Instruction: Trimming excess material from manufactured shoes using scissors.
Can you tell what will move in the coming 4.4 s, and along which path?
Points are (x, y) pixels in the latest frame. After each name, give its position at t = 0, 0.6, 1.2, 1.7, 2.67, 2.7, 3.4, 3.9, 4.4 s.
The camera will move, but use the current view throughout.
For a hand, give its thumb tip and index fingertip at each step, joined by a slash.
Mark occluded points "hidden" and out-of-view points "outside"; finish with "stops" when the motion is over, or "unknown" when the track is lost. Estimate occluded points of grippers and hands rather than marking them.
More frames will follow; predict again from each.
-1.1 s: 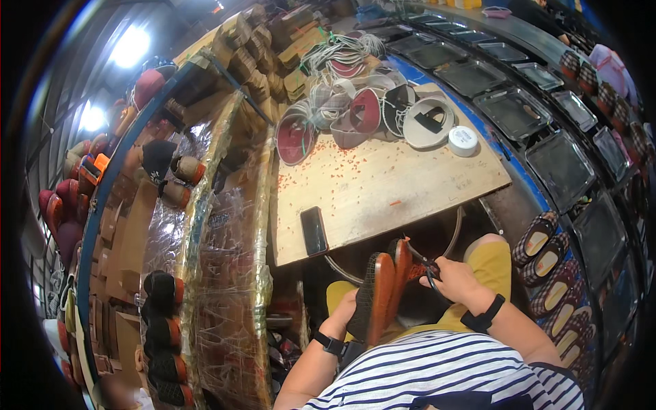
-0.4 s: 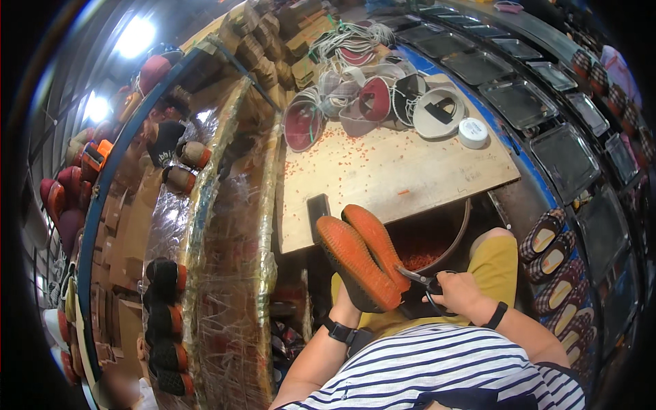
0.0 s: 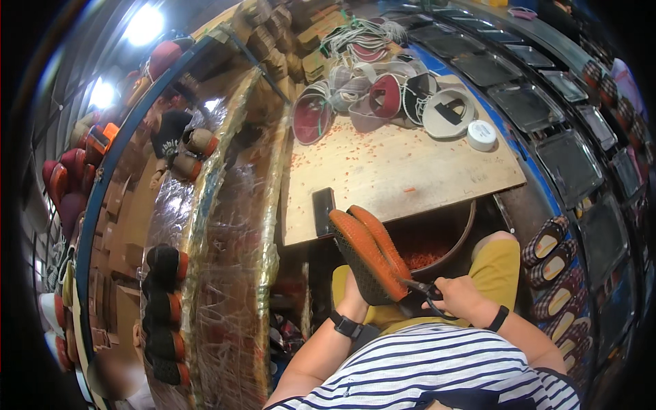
black-handled scissors: (426, 291) (451, 274) (478, 249) (609, 298) hidden hidden (579, 238) (444, 234) (463, 252)
pair of black shoes with orange soles: (369, 256) (218, 318) hidden hidden hidden hidden hidden hidden hidden
pair of brown shoes with orange soles: hidden hidden hidden hidden (613, 354) (613, 351) (589, 217) (419, 229) (418, 228)
left hand: (366, 253)/(376, 250) (223, 326)/(224, 328) (232, 290)/(230, 286) (362, 265)/(370, 255) (368, 275)/(370, 267) (368, 275)/(370, 267) (384, 281)/(390, 271) (390, 271)/(392, 268) (421, 240)/(412, 244)
right hand: (423, 307)/(442, 293) (447, 290)/(462, 278) (473, 265)/(488, 253) (606, 307)/(611, 298) (616, 354)/(615, 357) (616, 354)/(614, 356) (574, 221)/(577, 222) (435, 224)/(433, 227) (464, 267)/(472, 255)

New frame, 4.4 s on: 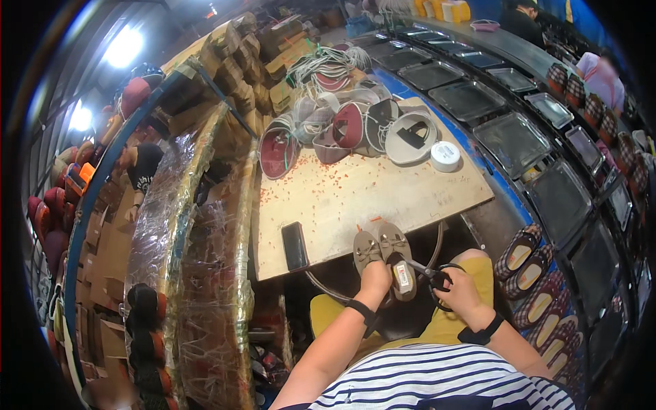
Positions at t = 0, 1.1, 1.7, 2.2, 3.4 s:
black-handled scissors: (433, 275) (408, 287) (403, 312) (399, 318) (460, 270)
pair of brown shoes with orange soles: (384, 256) (361, 303) (335, 287) (346, 287) (222, 201)
left hand: (392, 266)/(383, 271) (352, 309)/(360, 304) (331, 284)/(339, 279) (340, 288)/(349, 285) (229, 223)/(223, 219)
right hand: (435, 288)/(442, 277) (401, 299)/(420, 293) (404, 329)/(421, 312) (399, 335)/(415, 318) (458, 284)/(472, 276)

